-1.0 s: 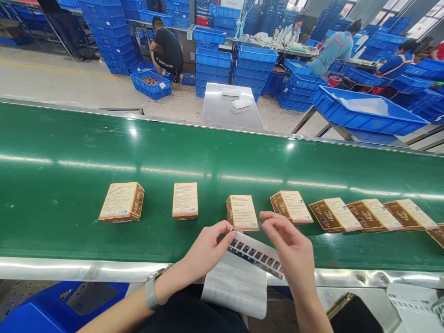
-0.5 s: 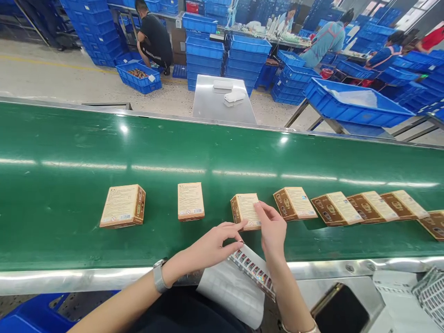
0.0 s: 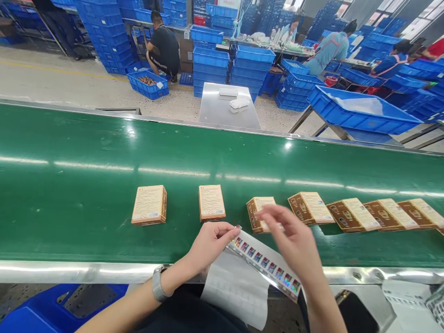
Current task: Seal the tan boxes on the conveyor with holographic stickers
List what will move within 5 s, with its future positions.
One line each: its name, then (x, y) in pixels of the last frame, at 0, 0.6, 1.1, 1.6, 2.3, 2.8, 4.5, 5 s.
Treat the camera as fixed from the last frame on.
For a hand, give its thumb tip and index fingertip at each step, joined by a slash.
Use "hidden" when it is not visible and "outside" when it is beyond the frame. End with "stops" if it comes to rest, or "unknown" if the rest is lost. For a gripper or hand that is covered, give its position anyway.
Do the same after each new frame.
nearly used-up sticker sheet with white backing: (244, 276) (218, 270) (224, 273) (225, 280) (179, 284) (184, 281) (220, 274) (188, 288)
left hand: (240, 230)/(240, 244) (222, 227)/(225, 231) (233, 231)/(234, 237) (224, 242)/(220, 248) (213, 263)/(213, 247) (209, 255)/(206, 265) (258, 252)/(247, 250) unknown
right hand: (262, 214)/(259, 207) (244, 210)/(241, 210) (248, 197)/(247, 197) (263, 190)/(268, 187) (208, 260)/(207, 253) (226, 248)/(217, 254) (285, 204)/(290, 203) unknown

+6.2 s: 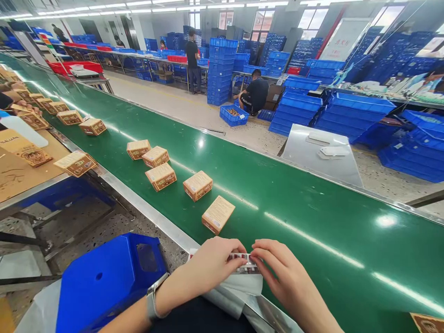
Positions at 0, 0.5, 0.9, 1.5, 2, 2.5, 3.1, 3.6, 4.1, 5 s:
nearly used-up sticker sheet with white backing: (236, 282) (213, 270) (225, 278) (237, 283) (238, 273) (235, 267) (246, 266) (266, 288) (275, 296) (264, 279)
tan box: (218, 215) (226, 216) (237, 219) (253, 226) (427, 272) stops
tan box: (198, 185) (198, 185) (198, 185) (198, 185) (198, 185) (198, 185) (271, 199) (283, 213) (295, 225) (334, 238)
left hand: (245, 261)/(247, 260) (219, 255)/(217, 256) (233, 265)/(228, 265) (246, 269)/(243, 269) (237, 251)/(234, 260) (240, 241)/(234, 252) (260, 249)/(254, 252) (271, 271)/(269, 274) (285, 277)/(279, 278) (267, 258)/(262, 266)
right hand: (255, 259)/(247, 257) (253, 216)/(249, 214) (249, 213)/(246, 217) (268, 218)/(271, 217) (255, 256)/(248, 250) (258, 254)/(248, 246) (296, 225)/(295, 223) (292, 225)/(288, 226) (306, 230)/(317, 233) (290, 268)/(282, 265)

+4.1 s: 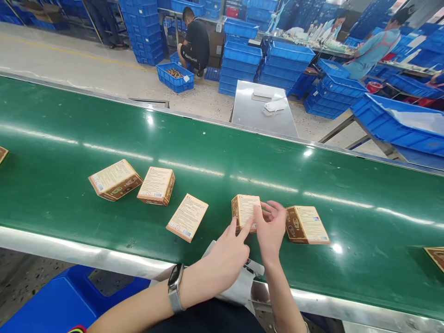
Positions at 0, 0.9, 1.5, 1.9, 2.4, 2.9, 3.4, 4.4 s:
nearly used-up sticker sheet with white backing: (241, 282) (223, 295) (237, 288) (244, 288) (224, 284) (225, 272) (232, 275) (248, 282)
tan box: (246, 213) (282, 238) stops
tan box: (187, 217) (187, 217) (235, 220) (244, 221) (293, 234) stops
tan box: (156, 186) (156, 186) (156, 186) (156, 186) (156, 186) (156, 186) (250, 204) (314, 234)
left hand: (247, 258)/(242, 261) (223, 266)/(219, 278) (230, 268)/(225, 271) (241, 269)/(235, 271) (234, 252)/(230, 258) (224, 238)/(221, 245) (244, 244)/(241, 246) (257, 247)/(251, 251)
right hand: (258, 204)/(267, 201) (247, 267)/(239, 267) (251, 212)/(247, 212) (255, 210)/(261, 211) (244, 258)/(238, 247) (249, 237)/(245, 240) (266, 195)/(261, 194) (269, 252)/(263, 243)

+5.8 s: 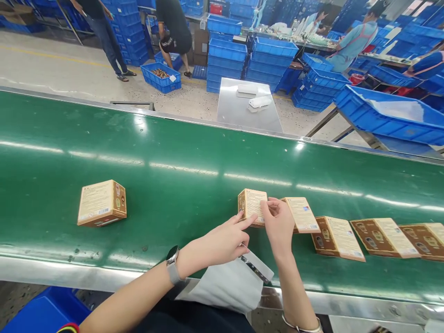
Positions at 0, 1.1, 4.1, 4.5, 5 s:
nearly used-up sticker sheet with white backing: (232, 282) (172, 288) outside outside outside
tan box: (253, 206) (266, 239) hidden hidden hidden
left hand: (252, 250)/(247, 258) (157, 254)/(158, 264) (103, 328)/(102, 330) outside unknown
right hand: (266, 200)/(269, 201) (182, 224)/(182, 225) (128, 319)/(139, 299) (9, 277)/(25, 268) outside

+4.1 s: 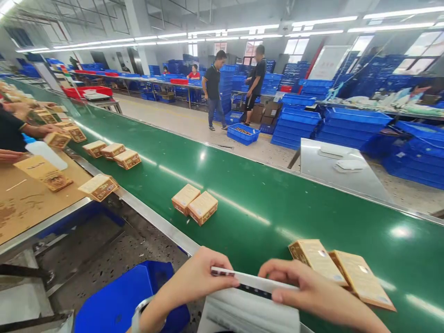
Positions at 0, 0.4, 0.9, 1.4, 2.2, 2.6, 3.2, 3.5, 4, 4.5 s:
nearly used-up sticker sheet with white backing: (250, 305) (110, 285) (112, 276) (113, 268) outside outside (295, 312) (310, 326) (309, 324) (283, 287)
tan box: (99, 187) (99, 187) (94, 204) (183, 195) (237, 210) stops
tan box: (203, 207) (203, 207) (203, 207) (203, 207) (203, 207) (203, 207) (203, 207) (297, 239) (297, 240) (296, 246)
left hand: (240, 287)/(233, 290) (97, 236)/(94, 237) unknown
right hand: (266, 289)/(260, 284) (189, 220)/(188, 220) (78, 208)/(72, 200) (163, 186)/(182, 168) outside outside (328, 249)/(316, 246) (308, 232)/(301, 234) (305, 234)/(307, 237) (288, 270)/(282, 262)

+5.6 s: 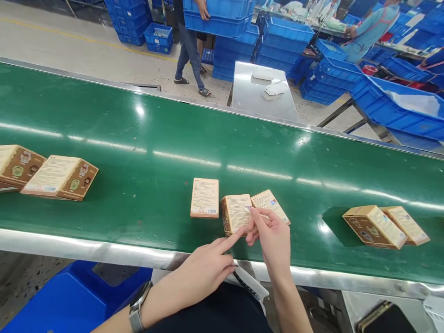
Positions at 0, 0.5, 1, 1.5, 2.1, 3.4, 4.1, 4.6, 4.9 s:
nearly used-up sticker sheet with white backing: (248, 282) (249, 283) (215, 260) (218, 263) (213, 270) (376, 302) stops
full holographic sticker sheet: hidden hidden hidden hidden hidden outside outside outside (160, 237)
left hand: (232, 268)/(229, 278) (230, 268)/(227, 279) (199, 251)/(186, 264) (187, 246)/(179, 252) (184, 242)/(173, 249) (262, 308)/(257, 306) outside/(260, 327) outside (141, 255)/(157, 241)
right hand: (251, 208)/(250, 212) (248, 203)/(254, 204) (200, 241)/(191, 243) (215, 193)/(220, 196) (211, 190)/(215, 197) outside outside outside (202, 290)/(222, 270)

